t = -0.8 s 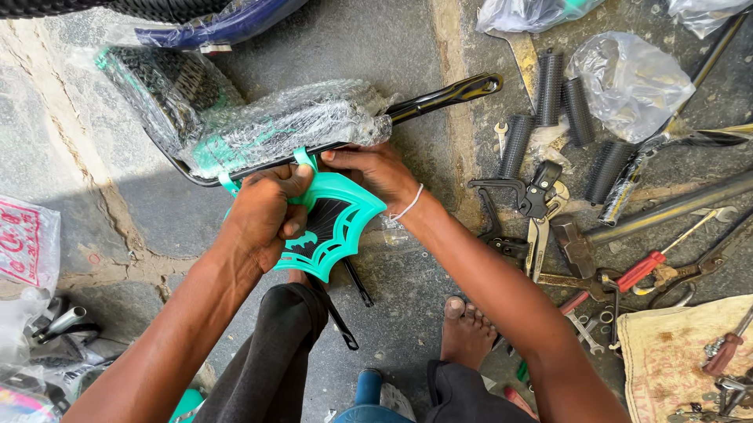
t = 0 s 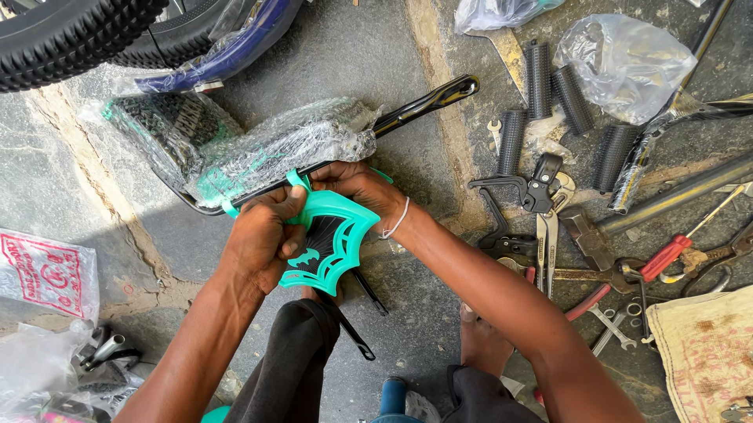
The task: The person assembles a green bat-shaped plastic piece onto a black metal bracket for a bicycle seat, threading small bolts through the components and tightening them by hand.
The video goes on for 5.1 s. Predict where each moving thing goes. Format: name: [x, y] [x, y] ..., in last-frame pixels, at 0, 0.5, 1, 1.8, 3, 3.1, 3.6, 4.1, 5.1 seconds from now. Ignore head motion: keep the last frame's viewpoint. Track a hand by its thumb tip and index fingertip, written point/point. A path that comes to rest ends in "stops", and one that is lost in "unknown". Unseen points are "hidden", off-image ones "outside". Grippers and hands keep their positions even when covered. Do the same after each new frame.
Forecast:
right hand: [320, 184]/[310, 180] [316, 181]/[302, 183] [313, 179]/[299, 186] [315, 179]/[300, 182] [307, 178]/[294, 185] [306, 177]/[294, 186] [314, 170]/[300, 183] [344, 151]/[317, 165] [319, 175]/[304, 178]

